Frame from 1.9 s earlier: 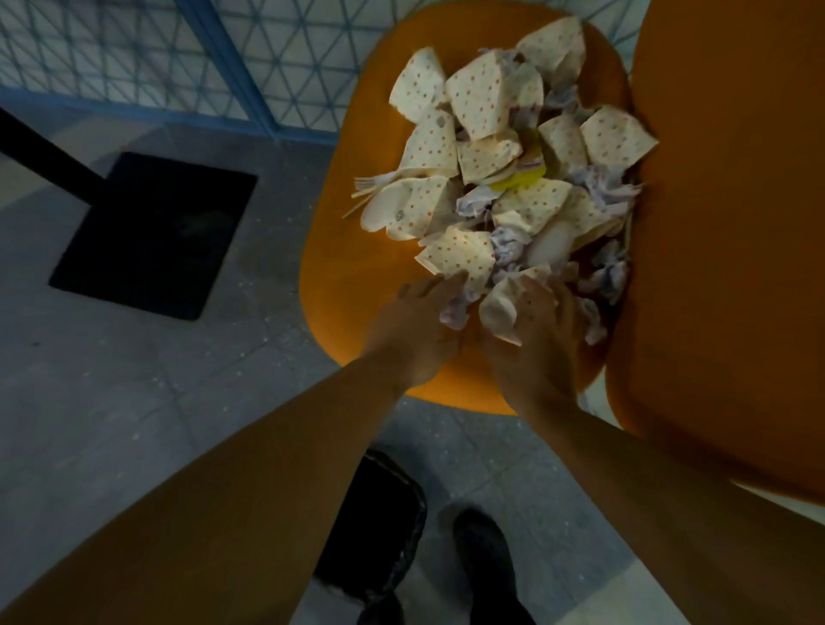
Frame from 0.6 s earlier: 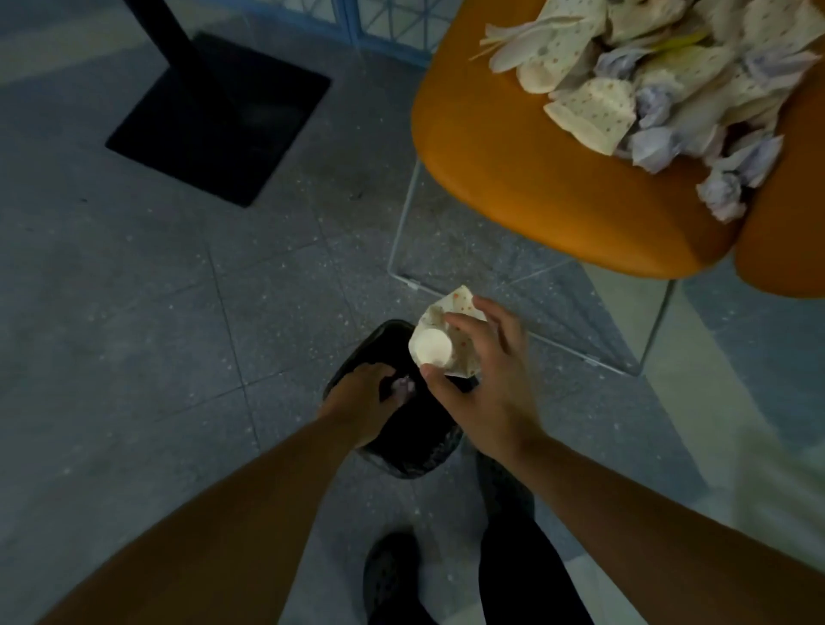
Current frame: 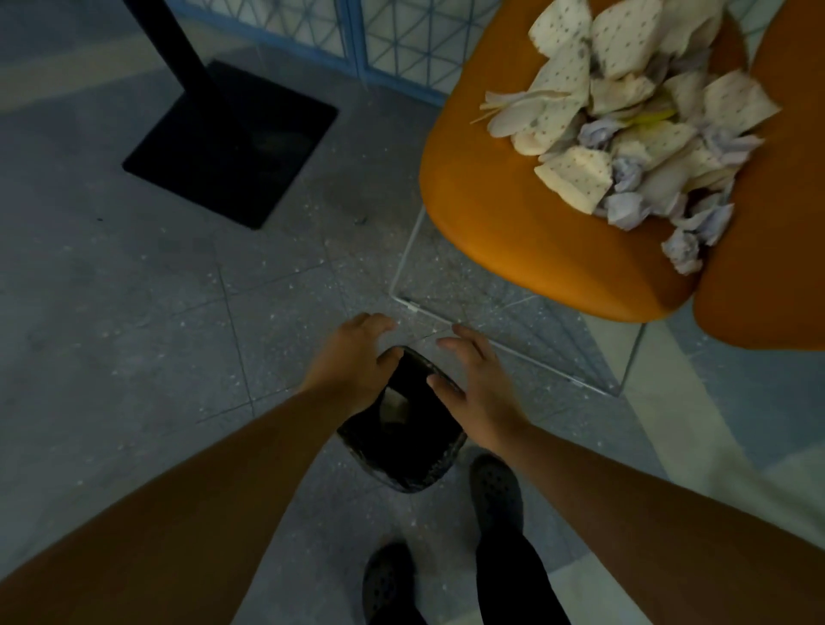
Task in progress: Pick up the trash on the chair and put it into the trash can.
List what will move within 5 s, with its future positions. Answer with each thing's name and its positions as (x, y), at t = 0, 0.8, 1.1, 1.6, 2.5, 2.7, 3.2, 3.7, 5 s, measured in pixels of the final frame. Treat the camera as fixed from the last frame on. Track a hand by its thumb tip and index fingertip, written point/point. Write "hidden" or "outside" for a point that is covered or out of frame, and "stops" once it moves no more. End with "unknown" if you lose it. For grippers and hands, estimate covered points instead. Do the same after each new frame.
crushed dotted paper cup: (561, 23) (561, 23) (561, 23) (577, 14) (476, 25) (406, 173) (370, 343) (400, 387) hidden
crushed dotted paper cup: (627, 35) (627, 35) (627, 35) (630, 27) (574, 73) (483, 227) (410, 410) (404, 424) hidden
left hand: (399, 345)/(394, 320) (554, 7)/outside outside (594, 13)/outside (468, 26)/outside (408, 178)/(389, 130) (374, 357)/(365, 308) (394, 388)/(386, 358) (603, 6)/outside
right hand: (431, 372)/(438, 338) (618, 35)/(630, 8) outside (630, 20)/(637, 1) (570, 74)/(580, 37) (484, 221)/(484, 191) (413, 416)/(416, 371) (432, 398)/(436, 358) (664, 1)/outside

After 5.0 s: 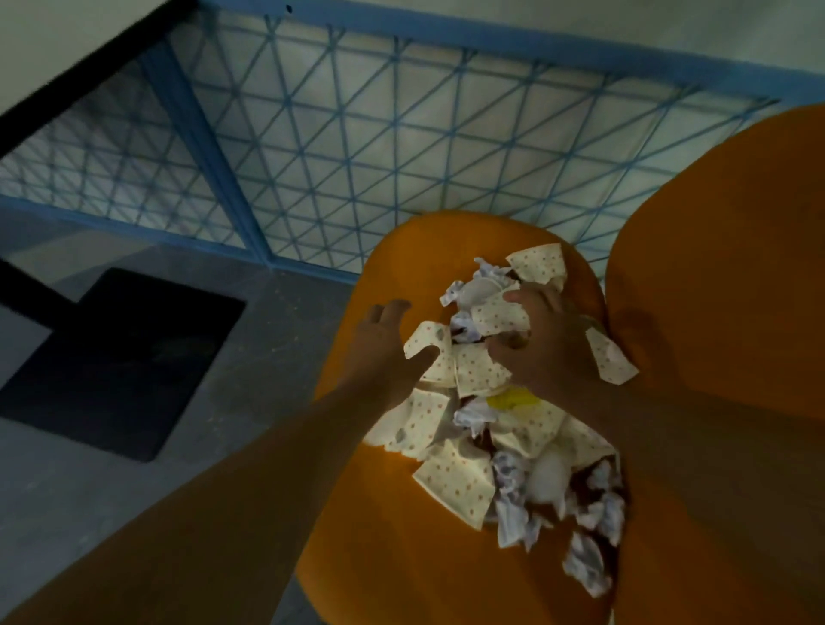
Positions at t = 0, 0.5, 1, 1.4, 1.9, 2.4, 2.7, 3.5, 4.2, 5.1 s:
crushed dotted paper cup: (431, 352) (442, 342) (426, 315) (313, 543) outside outside outside hidden hidden hidden
crushed dotted paper cup: (500, 314) (501, 307) (522, 310) (484, 528) outside outside hidden hidden hidden hidden
crushed dotted paper cup: (539, 264) (539, 264) (539, 264) (539, 264) (539, 264) (539, 264) (539, 264) (539, 264) (538, 265) (521, 317)
small plastic lid: (477, 294) (477, 294) (477, 294) (477, 294) (477, 294) (477, 294) (477, 294) (477, 294) (488, 290) (429, 352)
left hand: (436, 344)/(409, 296) (459, 349)/(430, 313) (454, 323)/(409, 284) (378, 528)/(305, 450) outside outside outside (333, 426)/(314, 374) (493, 293)/(481, 267) (421, 348)/(414, 343)
right hand: (493, 338)/(505, 302) (491, 327)/(502, 301) (509, 329)/(524, 304) (465, 553)/(492, 496) outside outside outside (439, 412)/(444, 379) (530, 285)/(546, 250) (509, 360)/(527, 338)

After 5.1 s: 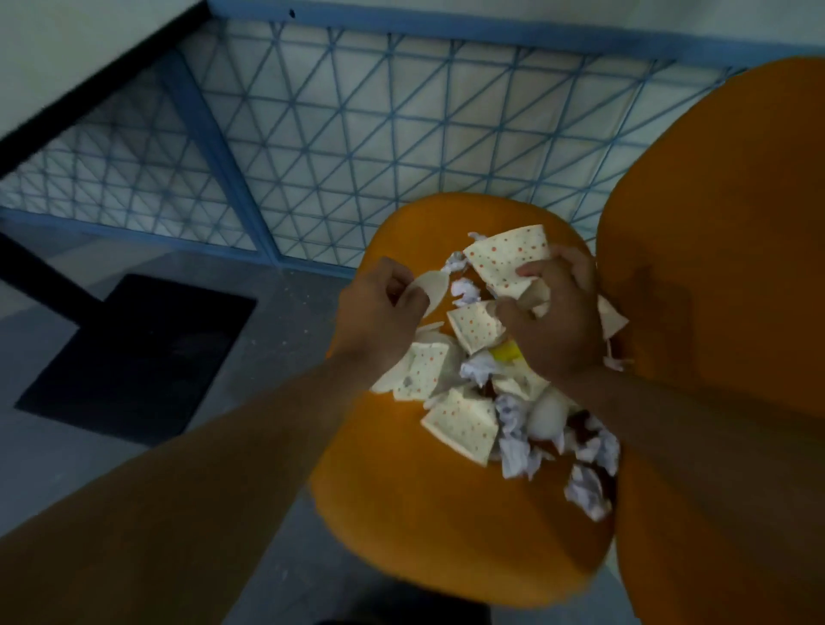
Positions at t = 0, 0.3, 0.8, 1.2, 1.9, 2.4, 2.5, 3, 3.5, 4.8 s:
crushed dotted paper cup: (511, 262) (395, 478) outside outside outside hidden hidden hidden hidden hidden
small plastic lid: (428, 291) (300, 478) outside outside hidden hidden hidden hidden hidden hidden
crumpled paper ball: (489, 251) (489, 251) (489, 251) (489, 251) (489, 251) (489, 251) (489, 251) (486, 254) (486, 249) outside
left hand: (420, 289)/(414, 284) (308, 481)/(295, 480) outside outside (275, 618)/(273, 576) (378, 370)/(371, 346) (405, 337)/(397, 313) (468, 259)/(459, 243) (450, 254)/(442, 249) outside
right hand: (502, 301)/(517, 280) (403, 538)/(423, 501) outside outside outside/(327, 605) (468, 356)/(474, 330) (485, 322)/(491, 300) (483, 264)/(484, 224) (482, 260)/(481, 237) outside

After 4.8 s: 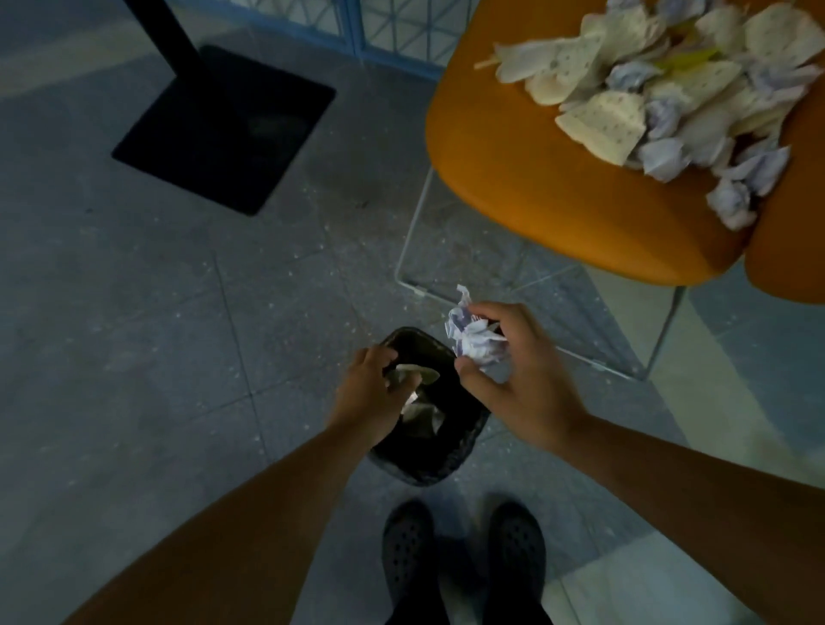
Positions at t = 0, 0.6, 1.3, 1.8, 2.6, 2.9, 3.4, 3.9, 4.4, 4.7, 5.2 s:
crumpled paper ball: (473, 331) (407, 384) hidden hidden hidden hidden hidden hidden hidden hidden hidden
small crumpled paper ball: outside outside outside outside outside outside (409, 205) (390, 373) (426, 418) hidden hidden
crumpled paper ball: outside outside outside outside outside outside (500, 222) (421, 419) hidden hidden hidden
left hand: (418, 375)/(397, 353) (388, 329)/(379, 314) outside outside outside outside (433, 211)/(416, 175) (415, 385)/(387, 353) (420, 387)/(409, 360) (440, 289)/(428, 261) (533, 36)/outside
right hand: (461, 360)/(470, 310) (433, 386)/(436, 345) outside outside outside outside (478, 232)/(491, 195) (427, 426)/(443, 372) (464, 394)/(463, 356) (479, 308)/(475, 277) (601, 52)/(591, 31)

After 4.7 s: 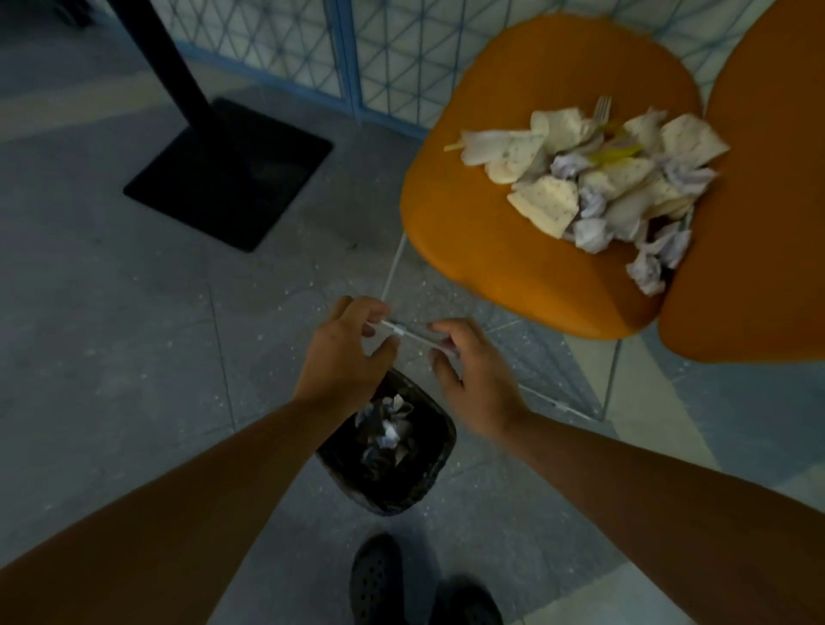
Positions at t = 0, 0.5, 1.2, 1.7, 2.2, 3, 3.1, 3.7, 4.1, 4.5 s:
crushed dotted paper cup: (514, 157) (514, 157) (525, 154) (505, 150) (461, 165) (350, 401) (361, 402) (403, 429) stops
crushed dotted paper cup: (562, 129) (562, 129) (549, 135) (561, 127) (530, 145) (392, 423) (399, 435) (368, 436) stops
left hand: (398, 334)/(389, 311) (474, 146)/(469, 118) (548, 145)/(527, 119) (520, 109)/(512, 103) (457, 115)/(468, 82) (327, 410)/(339, 379) (336, 420)/(346, 388) (386, 395)/(391, 373) (420, 267)/(425, 246) (472, 144)/(479, 124)
right hand: (431, 351)/(429, 325) (527, 159)/(522, 141) (542, 123)/(558, 92) (556, 112)/(568, 90) (517, 131)/(545, 86) (363, 462)/(393, 396) (375, 471)/(403, 404) (407, 440)/(419, 395) (431, 313)/(440, 276) (497, 176)/(509, 145)

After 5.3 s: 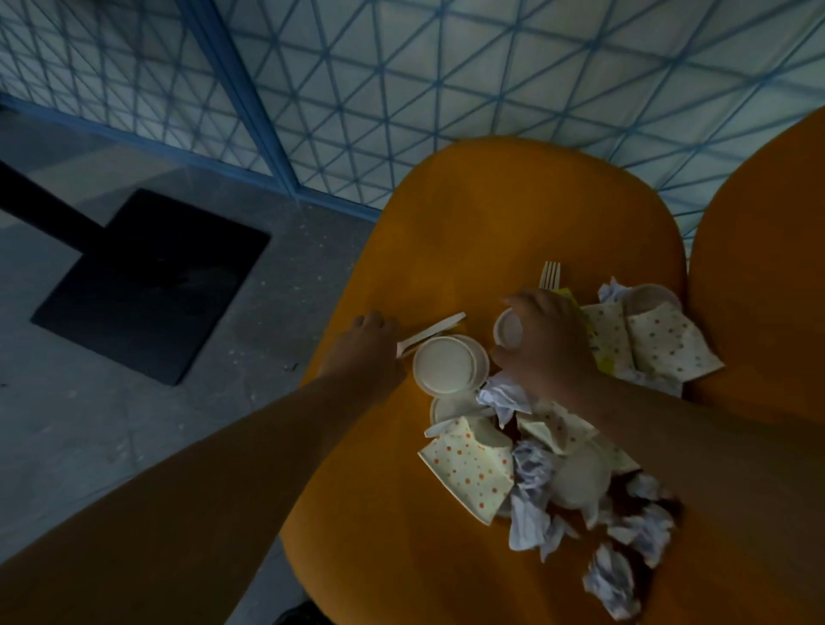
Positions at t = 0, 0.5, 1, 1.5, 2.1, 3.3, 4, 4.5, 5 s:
white plastic fork: (427, 332) (417, 330) (352, 382) outside hidden hidden hidden hidden hidden
small plastic lid: (511, 329) (507, 324) (429, 445) outside outside hidden hidden hidden hidden
thin wooden stick: (373, 373) (373, 373) (373, 373) (373, 373) (373, 373) (373, 373) (411, 352) (390, 335) outside
round white plastic lid: (447, 365) (447, 365) (447, 365) (447, 365) (447, 365) (447, 365) (447, 359) (443, 349) outside
left hand: (403, 356)/(397, 327) (404, 352)/(394, 342) (320, 440)/(314, 449) outside outside (323, 504)/(332, 457) (395, 356)/(386, 360) (363, 356)/(366, 358) outside
right hand: (491, 343)/(502, 293) (492, 341)/(502, 296) (398, 466)/(422, 396) outside outside (420, 519)/(424, 472) (431, 377)/(453, 319) (451, 353)/(438, 304) outside/(260, 581)

